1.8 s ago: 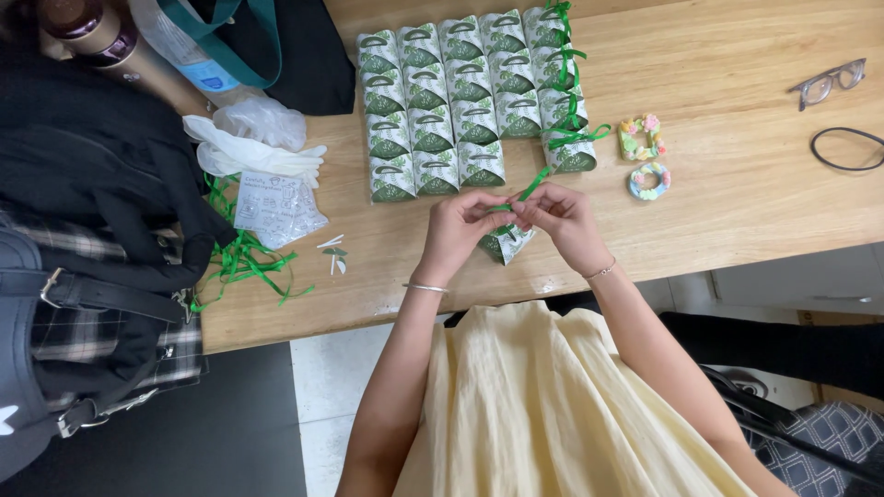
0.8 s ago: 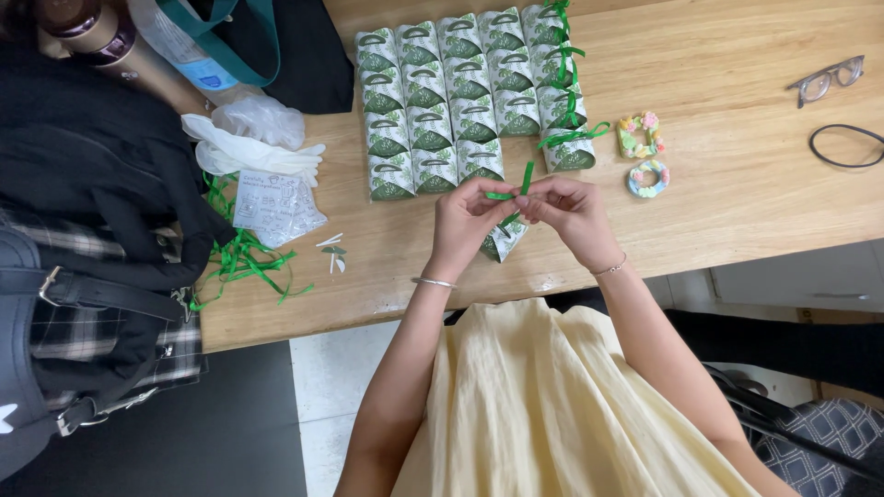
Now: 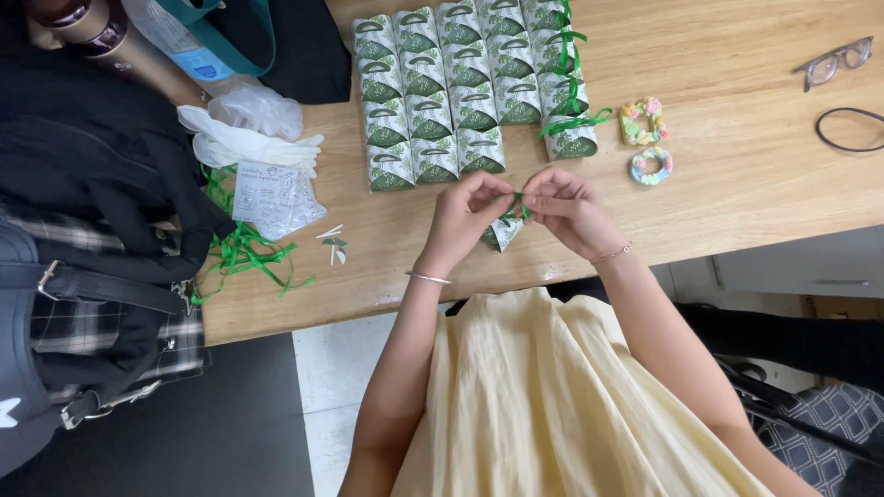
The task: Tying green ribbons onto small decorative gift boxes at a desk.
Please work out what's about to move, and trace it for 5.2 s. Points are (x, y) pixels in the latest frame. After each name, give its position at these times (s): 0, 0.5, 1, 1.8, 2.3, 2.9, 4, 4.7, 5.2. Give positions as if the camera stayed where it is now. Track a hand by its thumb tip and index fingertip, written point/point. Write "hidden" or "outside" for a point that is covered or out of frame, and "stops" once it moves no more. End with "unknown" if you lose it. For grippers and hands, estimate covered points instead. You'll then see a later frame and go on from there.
green ribbon: (518, 204) (509, 194) (499, 216) (495, 219) (494, 220) (506, 210) (494, 226) (507, 208) (506, 210)
left hand: (508, 200)/(507, 192) (490, 190)/(485, 176) (411, 229)/(403, 222) (489, 235)/(478, 204) (483, 237)/(472, 241) (496, 207)/(503, 203) (500, 224)/(499, 213) (502, 209)/(503, 208) (501, 209)/(501, 209)
right hand: (533, 201)/(530, 191) (535, 189)/(532, 183) (614, 192)/(608, 193) (514, 239)/(511, 211) (519, 239)/(522, 232) (525, 203)/(512, 203) (511, 221)/(499, 216) (518, 198)/(513, 200) (516, 199)/(510, 201)

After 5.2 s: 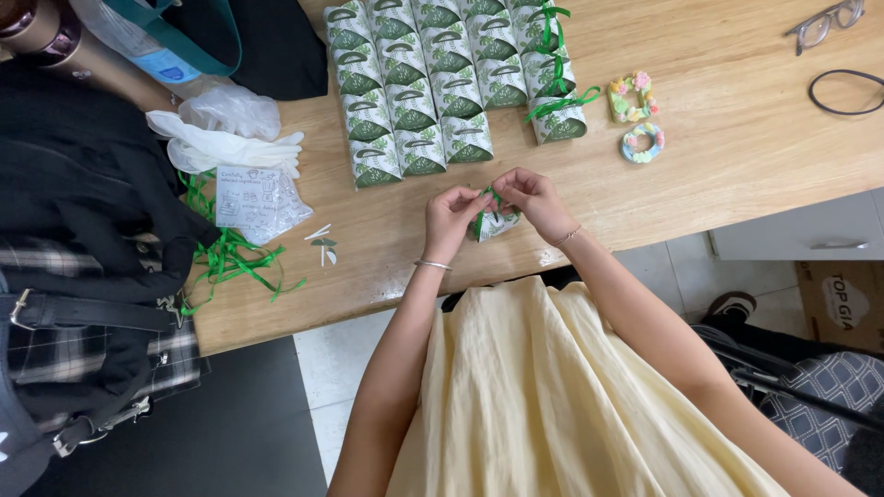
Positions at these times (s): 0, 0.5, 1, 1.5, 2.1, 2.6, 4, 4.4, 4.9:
green ribbon: (492, 197) (495, 196) (497, 203) (498, 205) (499, 211) (498, 217) (494, 209) (490, 205) (486, 208)
left hand: (486, 197)/(486, 197) (491, 198)/(491, 196) (495, 215)/(496, 206) (502, 207)/(491, 198) (492, 201)/(489, 198) (492, 209)/(489, 209) (480, 219)/(476, 219) (465, 218)/(457, 220) (450, 226)/(448, 221)
right hand: (501, 186)/(495, 188) (501, 181)/(500, 185) (497, 189)/(497, 192) (498, 191)/(496, 191) (509, 191)/(500, 197) (503, 198)/(505, 204) (523, 182)/(527, 185) (527, 185)/(533, 186) (528, 188)/(536, 183)

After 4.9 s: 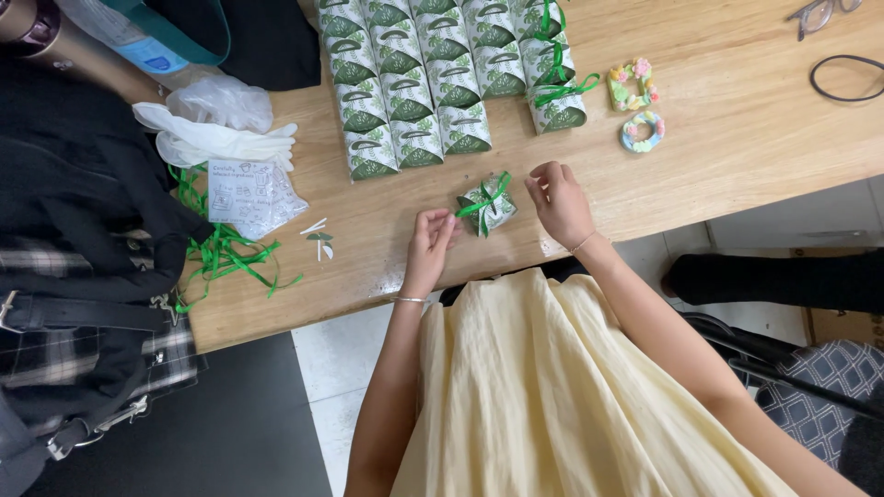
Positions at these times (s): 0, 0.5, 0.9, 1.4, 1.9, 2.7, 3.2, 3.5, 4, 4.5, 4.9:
green and white gift box: (488, 206) (487, 201) (516, 129) (504, 118) (524, 118) stops
green ribbon: (486, 202) (485, 189) (518, 118) (504, 111) (526, 108) stops
green and white gift box: (500, 72) (500, 72) (500, 72) (500, 72) (501, 75) (475, 151) (468, 196) stops
green ribbon: hidden hidden hidden hidden hidden hidden hidden (270, 279) (231, 239) (479, 252) (502, 266)
left hand: (450, 220)/(447, 215) (439, 245)/(440, 242) (440, 247)/(441, 245) (440, 245)/(442, 241) (441, 246)/(443, 244) (355, 263)/(349, 257) (283, 274)/(250, 284) (257, 269)/(251, 276) (227, 246)/(219, 259) (466, 271)/(470, 259) (481, 277)/(472, 275)
right hand: (529, 181)/(537, 176) (504, 193)/(502, 186) (542, 113)/(533, 111) (519, 107)/(510, 102) (506, 62)/(502, 50) (477, 144)/(479, 132) (468, 199)/(466, 196) (467, 206)/(463, 200) (478, 216)/(467, 197) (451, 281)/(431, 241) (533, 265)/(533, 268)

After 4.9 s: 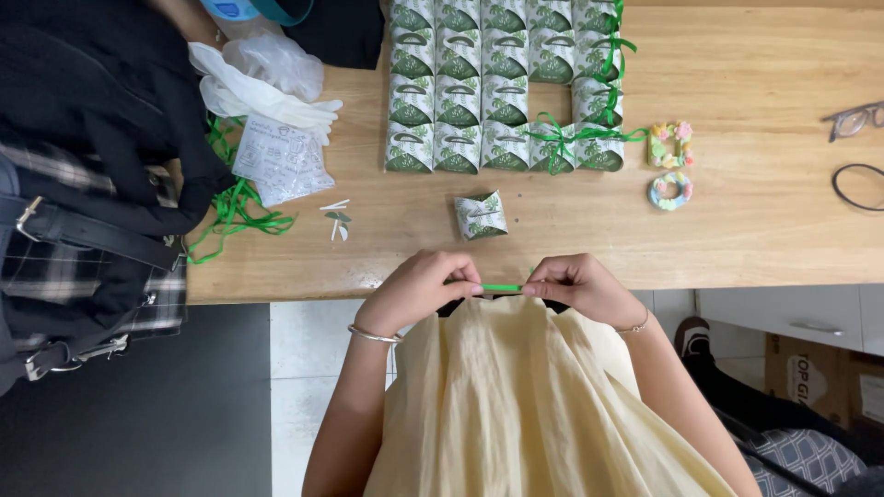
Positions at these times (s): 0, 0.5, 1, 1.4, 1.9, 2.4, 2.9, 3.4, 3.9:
green and white gift box: (481, 215) (481, 215) (484, 218) (496, 216) (531, 238) stops
green ribbon: (501, 287) (493, 256) (497, 225) (493, 219) (516, 250) (496, 211) (518, 203) (530, 192) (524, 192)
left hand: (481, 294)/(472, 290) (480, 254)/(478, 251) (482, 226)/(484, 203) (482, 223)/(488, 211) (474, 220)/(466, 217) (443, 181)/(443, 190) (492, 177)/(489, 182) (517, 178)/(520, 183) (515, 189)/(521, 172)
right hand: (531, 292)/(529, 295) (482, 266)/(478, 248) (498, 222)/(498, 230) (501, 215)/(496, 227) (501, 227)/(496, 228) (550, 210)/(551, 221) (555, 182)/(551, 194) (558, 185)/(544, 194) (563, 193)/(549, 190)

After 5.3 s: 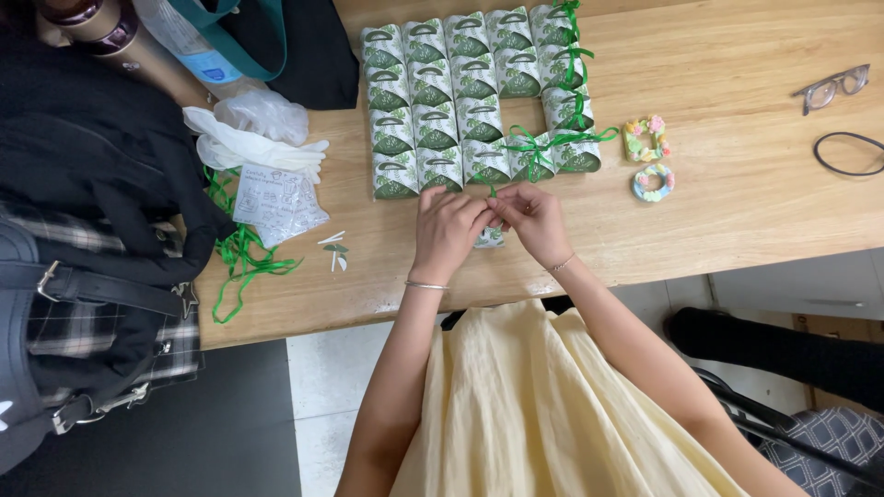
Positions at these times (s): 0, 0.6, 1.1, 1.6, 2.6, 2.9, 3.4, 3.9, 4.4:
green ribbon: (493, 195) (490, 205) (495, 223) (492, 218) (488, 235) (483, 237) (489, 243) (491, 236) (497, 235)
left hand: (493, 213)/(485, 211) (496, 221)/(486, 230) (492, 222)/(483, 224) (486, 217)/(484, 222) (426, 233)/(430, 234) (436, 256)/(417, 237) (480, 244)/(475, 233) (482, 241)/(475, 239) (490, 234)/(496, 235)
right hand: (494, 203)/(495, 199) (503, 222)/(494, 208) (513, 221)/(502, 208) (505, 217)/(503, 213) (548, 208)/(545, 216) (550, 219)/(567, 198) (493, 263)/(497, 243) (497, 245)/(509, 244) (513, 237)/(508, 239)

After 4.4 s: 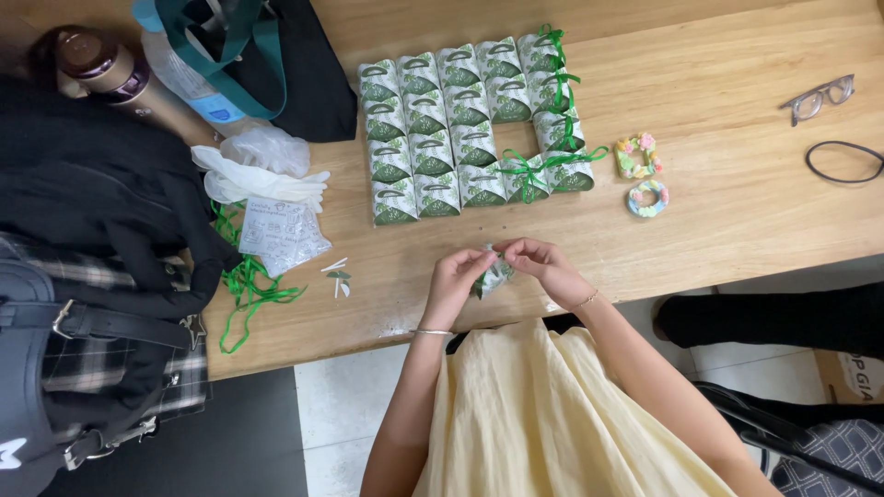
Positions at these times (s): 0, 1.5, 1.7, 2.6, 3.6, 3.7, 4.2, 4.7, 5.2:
left hand: (487, 257)/(493, 257) (496, 266)/(484, 250) (493, 267)/(482, 247) (498, 261)/(490, 260) (501, 271)/(494, 265) (497, 268)/(494, 264) (493, 273)/(493, 257) (494, 275)/(490, 268) (491, 265)/(484, 264)

